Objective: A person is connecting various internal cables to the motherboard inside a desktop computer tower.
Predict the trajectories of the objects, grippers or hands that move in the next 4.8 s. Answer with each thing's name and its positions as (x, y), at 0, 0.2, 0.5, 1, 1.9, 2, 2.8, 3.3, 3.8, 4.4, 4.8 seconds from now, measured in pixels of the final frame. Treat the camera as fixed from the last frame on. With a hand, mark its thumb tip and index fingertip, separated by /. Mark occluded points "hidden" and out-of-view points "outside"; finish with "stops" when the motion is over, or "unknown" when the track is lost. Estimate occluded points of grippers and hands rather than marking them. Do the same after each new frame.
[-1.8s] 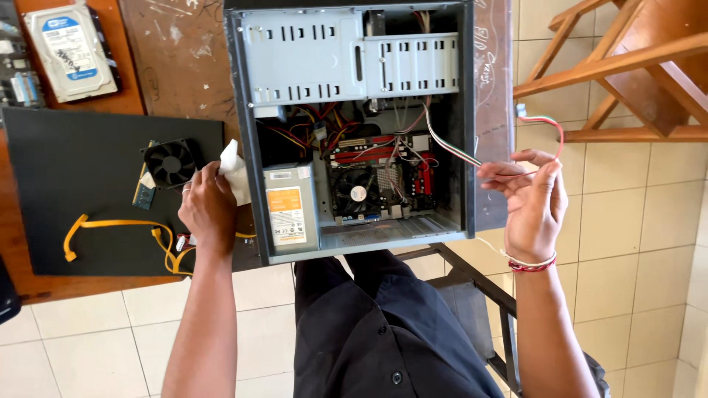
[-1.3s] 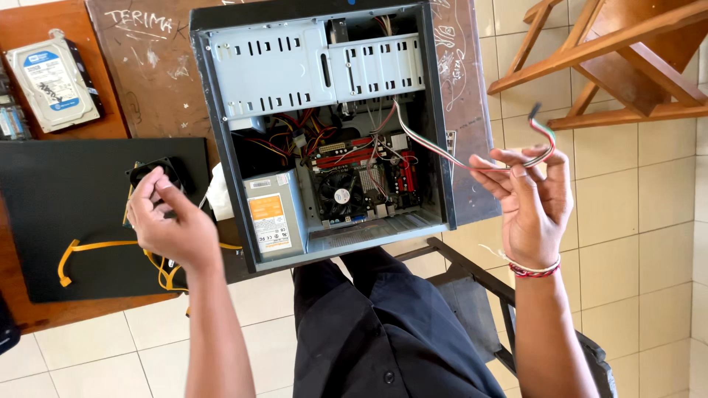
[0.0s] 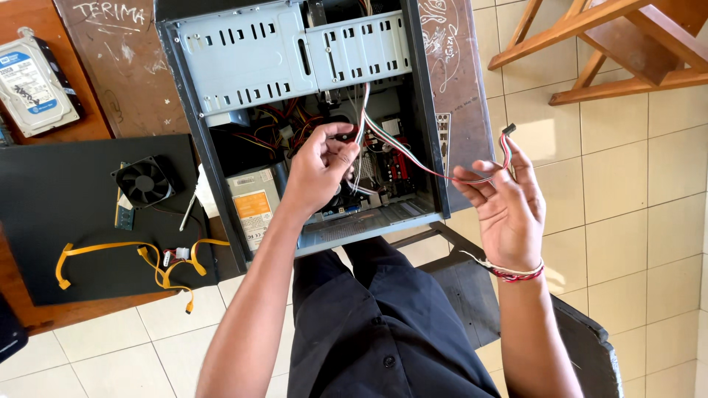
multicolored ribbon cable with black connector: (442, 175) (440, 179) (443, 174) (451, 178) (384, 163) (386, 166) (362, 153) (357, 162) (352, 169) (352, 170) (359, 167)
left hand: (355, 147)/(349, 131) (366, 170)/(357, 142) (366, 198)/(360, 179) (366, 190)/(367, 178) (434, 228)/(427, 182) (421, 222)/(420, 202) (356, 160)/(363, 145) (363, 158)/(363, 159) (358, 164)/(359, 167) (359, 165)/(360, 166) (364, 167)/(364, 163)
right hand: (504, 174)/(505, 141) (501, 172)/(496, 142) (508, 173)/(514, 141) (507, 183)/(531, 148) (438, 193)/(444, 183) (419, 209)/(425, 197) (449, 156)/(444, 141) (447, 158)/(442, 145) (445, 158)/(441, 147) (491, 167)/(486, 155) (472, 169)/(491, 164)

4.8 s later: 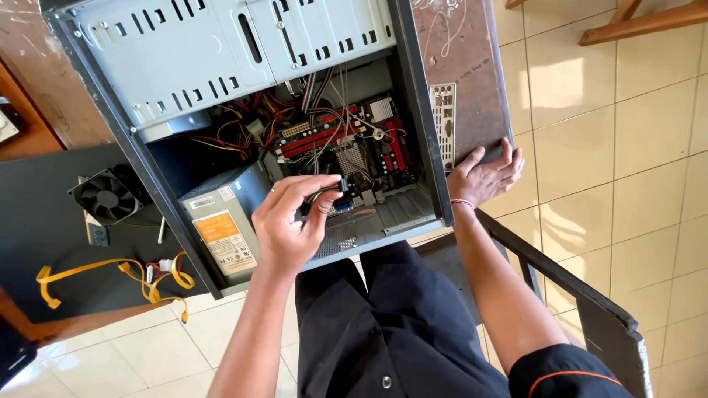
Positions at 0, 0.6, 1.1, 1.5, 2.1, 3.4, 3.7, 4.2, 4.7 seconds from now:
multicolored ribbon cable with black connector: (330, 187) (321, 196) (313, 216) (317, 215) (321, 201) (333, 203) (334, 203) (336, 211) (351, 200)
left hand: (337, 185)/(336, 181) (334, 193)/(330, 187) (329, 208)/(323, 201) (336, 206)/(329, 196) (326, 204)/(322, 192) (328, 210)/(324, 201) (328, 211)/(323, 203) (335, 215)/(330, 205) (344, 200)/(345, 198)
right hand: (482, 149)/(505, 141) (480, 150)/(503, 137) (480, 147)/(504, 135) (479, 146)/(504, 134) (335, 208)/(331, 188) (344, 204)/(349, 186) (341, 208)/(341, 188) (344, 206)/(344, 189) (352, 203)/(348, 187)

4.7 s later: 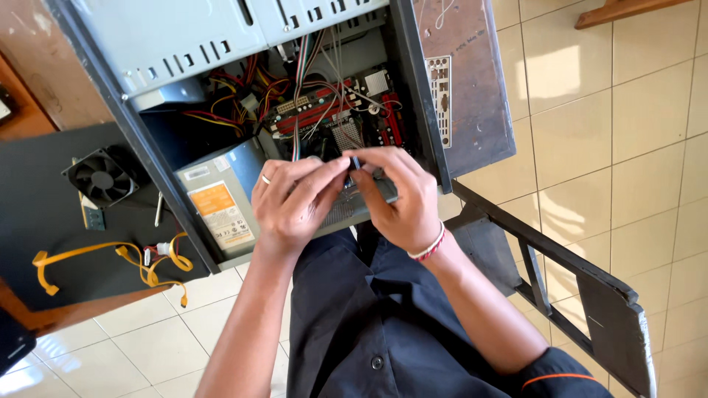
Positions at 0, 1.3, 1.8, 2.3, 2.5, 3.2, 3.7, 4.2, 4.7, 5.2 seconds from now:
multicolored ribbon cable with black connector: (350, 163) (301, 71) (298, 72) (300, 66) (302, 64) (278, 133) (288, 130) (298, 109) (301, 107) (327, 163)
left hand: (342, 163)/(343, 159) (372, 92)/(378, 90) (371, 99)/(366, 114) (381, 99)/(394, 83) (382, 88)/(387, 81) (251, 154)/(242, 151) (295, 169)/(278, 168) (320, 151)/(308, 137) (337, 130)/(330, 133) (350, 125)/(344, 123)
right hand: (350, 167)/(346, 151) (357, 177)/(356, 181) (356, 175)/(355, 180) (357, 176)/(355, 181) (356, 176)/(358, 182) (419, 107)/(406, 87) (396, 107)/(386, 105) (398, 103)/(389, 101) stops

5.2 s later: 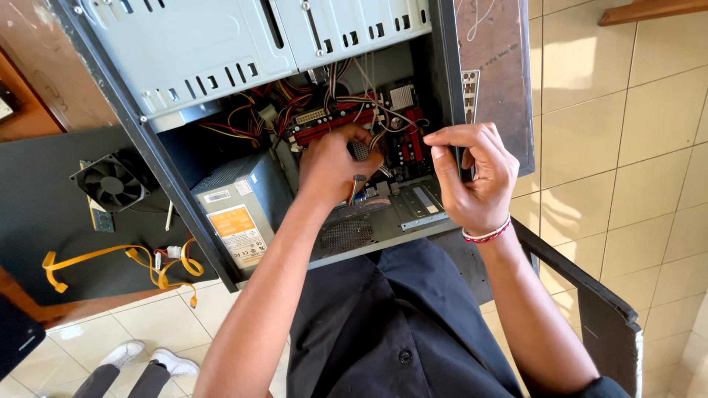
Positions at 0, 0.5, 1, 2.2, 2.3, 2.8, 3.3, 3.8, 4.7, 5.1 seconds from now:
multicolored ribbon cable with black connector: (352, 190) (344, 109) (287, 114) (310, 117) (309, 118) (259, 170) (290, 146) (333, 106) (344, 122) (342, 117)
thin white front-panel wires: (374, 99) (374, 99) (373, 122) (365, 133) (367, 133) (378, 125) (378, 128) (384, 130) (405, 116) (404, 117)
left hand: (378, 152)/(370, 148) (386, 218)/(392, 210) (298, 168)/(310, 155) (339, 180)/(350, 160) (342, 186)/(351, 155) (189, 208)/(233, 180) (235, 163)/(219, 129) (364, 159)/(338, 123) (377, 152)/(363, 138) (352, 179)/(366, 175)
right hand: (440, 141)/(428, 146) (393, 168)/(394, 109) (389, 166)/(376, 154) (356, 170)/(364, 138) (355, 163)/(361, 136) (371, 155)/(377, 126) (397, 165)/(358, 139) (389, 170)/(381, 166) (443, 145)/(430, 145) (444, 148)/(424, 147)

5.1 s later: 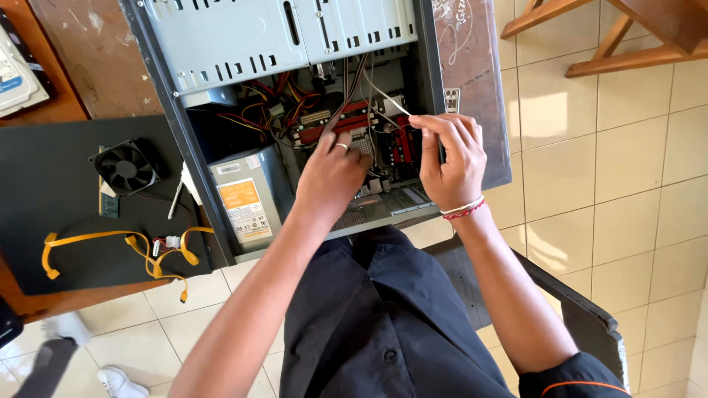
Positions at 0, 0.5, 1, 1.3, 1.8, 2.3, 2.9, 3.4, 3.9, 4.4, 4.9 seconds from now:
thin white front-panel wires: (396, 105) (399, 106) (396, 107) (396, 105) (374, 130) (365, 128) (365, 129) (365, 131) (366, 132) (375, 109) (369, 106)
left hand: (349, 167)/(362, 163) (370, 128)/(367, 134) (374, 130)/(368, 135) (349, 108)/(349, 99) (349, 143)/(359, 133) (355, 138)/(358, 126) (355, 137)/(357, 125) (354, 137)/(356, 125) (357, 136)/(358, 124) (359, 156)/(377, 145) (374, 155)/(355, 154)
right hand: (429, 124)/(413, 123) (430, 125)/(412, 123) (428, 127)/(412, 127) (427, 128)/(409, 121) (373, 156)/(378, 132) (368, 153)/(369, 140) (376, 152)/(369, 139) (379, 149)/(368, 138) (365, 160)/(366, 141) (364, 167)/(360, 159) (393, 182)/(390, 154)

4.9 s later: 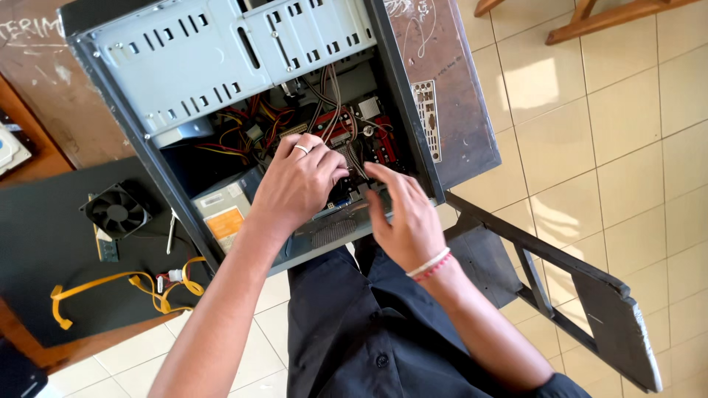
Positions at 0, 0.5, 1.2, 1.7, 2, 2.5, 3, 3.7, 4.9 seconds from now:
thin white front-panel wires: (337, 119) (352, 99) (344, 103) (344, 102) (343, 99) (341, 105) (340, 104) (344, 104) (348, 119)
left hand: (351, 167)/(332, 168) (382, 130)/(377, 139) (378, 138)/(383, 134) (375, 133)/(385, 99) (382, 132)/(390, 134) (372, 142)/(382, 134) (373, 140)/(376, 144) (379, 137)/(379, 148) (342, 154)/(347, 155)
right hand: (372, 191)/(364, 165) (416, 171)/(432, 141) (420, 177)/(430, 142) stops

